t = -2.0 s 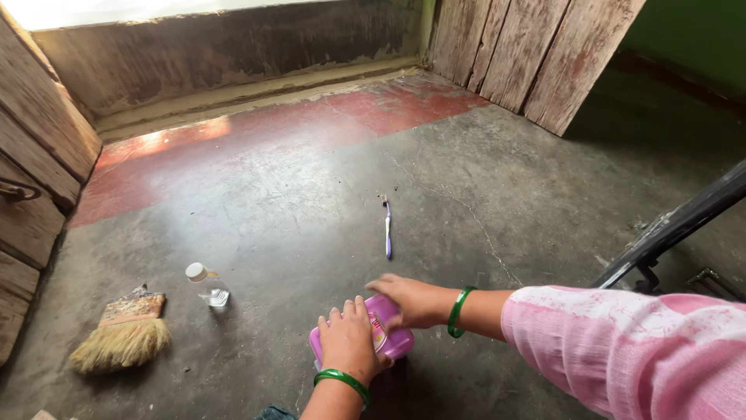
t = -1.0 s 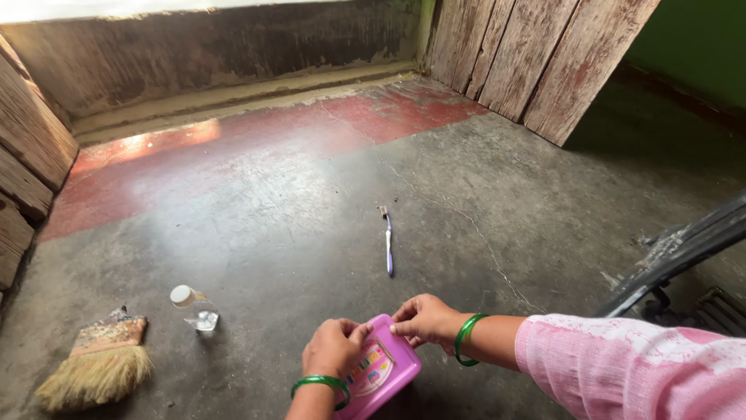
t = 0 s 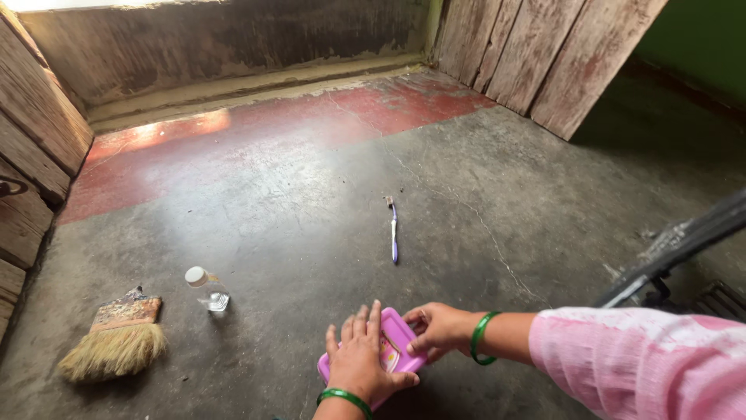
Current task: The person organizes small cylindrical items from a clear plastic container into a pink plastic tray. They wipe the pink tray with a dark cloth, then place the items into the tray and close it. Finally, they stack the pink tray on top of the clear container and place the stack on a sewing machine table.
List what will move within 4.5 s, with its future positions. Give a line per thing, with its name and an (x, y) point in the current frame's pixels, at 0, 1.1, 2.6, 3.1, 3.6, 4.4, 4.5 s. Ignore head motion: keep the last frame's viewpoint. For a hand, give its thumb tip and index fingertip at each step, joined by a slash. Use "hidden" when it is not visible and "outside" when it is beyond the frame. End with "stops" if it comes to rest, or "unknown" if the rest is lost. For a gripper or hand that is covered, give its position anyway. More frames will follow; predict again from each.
clear plastic box with pink lid: (382, 352) outside (7, 340) (66, 179) hidden hidden hidden
left hand: (413, 390)/(371, 304) outside outside unknown
right hand: (409, 352)/(396, 332) outside outside unknown

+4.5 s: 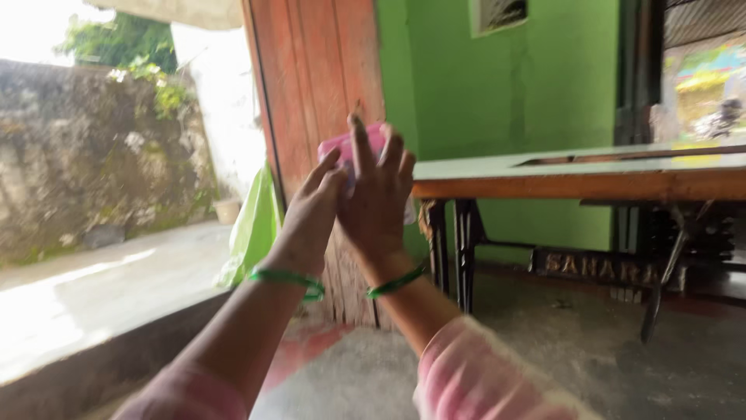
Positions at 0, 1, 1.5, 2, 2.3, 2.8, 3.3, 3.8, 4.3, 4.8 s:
clear plastic box with pink lid: (359, 161) (400, 133) (416, 140) (418, 149) (418, 149) (418, 149) (418, 149) hidden hidden hidden
left hand: (338, 168)/(338, 146) (378, 157)/(369, 124) (399, 169)/(396, 139) (403, 175)/(407, 166) (398, 179)/(395, 169) (325, 224)/(330, 217) (106, 398)/(123, 392) outside outside outside
right hand: (339, 159)/(360, 115) (388, 153)/(406, 124) (404, 184)/(415, 159) (407, 186)/(418, 179) (402, 195)/(413, 178) (325, 240)/(334, 208) outside/(114, 377) outside outside outside

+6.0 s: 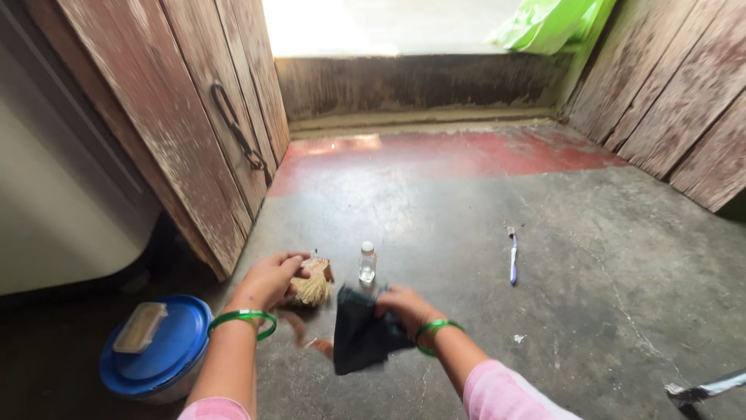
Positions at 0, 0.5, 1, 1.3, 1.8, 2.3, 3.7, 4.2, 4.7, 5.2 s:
dark cloth: (364, 330) (400, 230) (505, 176) (472, 153) (516, 165) (497, 195) (482, 265) (481, 244) (489, 271) (552, 276)
orange measuring tape: (305, 337) (288, 384) outside (449, 402) outside outside (528, 390) outside (503, 366) outside
left hand: (301, 263)/(309, 257) (368, 162)/(345, 161) (403, 123)/(380, 136) (432, 136)/(413, 150) (414, 152)/(383, 153) (379, 121)/(361, 131) (382, 94)/(370, 86) (406, 79)/(408, 87) (365, 65)/(354, 77) (423, 112)/(417, 113)
right hand: (373, 301)/(373, 300) (371, 135)/(343, 159) (443, 113)/(427, 120) (422, 94)/(407, 113) (469, 100)/(447, 118) (435, 106)/(420, 126) (415, 155)/(394, 156) (424, 86)/(411, 120) (403, 117)/(381, 136) (416, 157)/(401, 178)

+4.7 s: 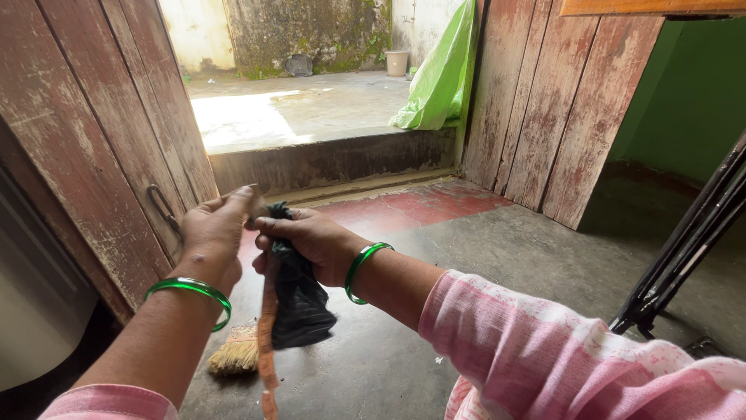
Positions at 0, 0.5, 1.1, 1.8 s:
dark cloth: (296, 292) (336, 289) (346, 284) (357, 271)
orange measuring tape: (267, 321) (315, 336) (318, 328) (271, 233)
left hand: (247, 189)/(243, 195) (278, 212)/(283, 211) (262, 216)/(267, 230) (255, 208)/(256, 229)
right hand: (259, 219)/(252, 229) (274, 238)/(273, 251) (282, 233)/(283, 249) (291, 229)/(298, 248)

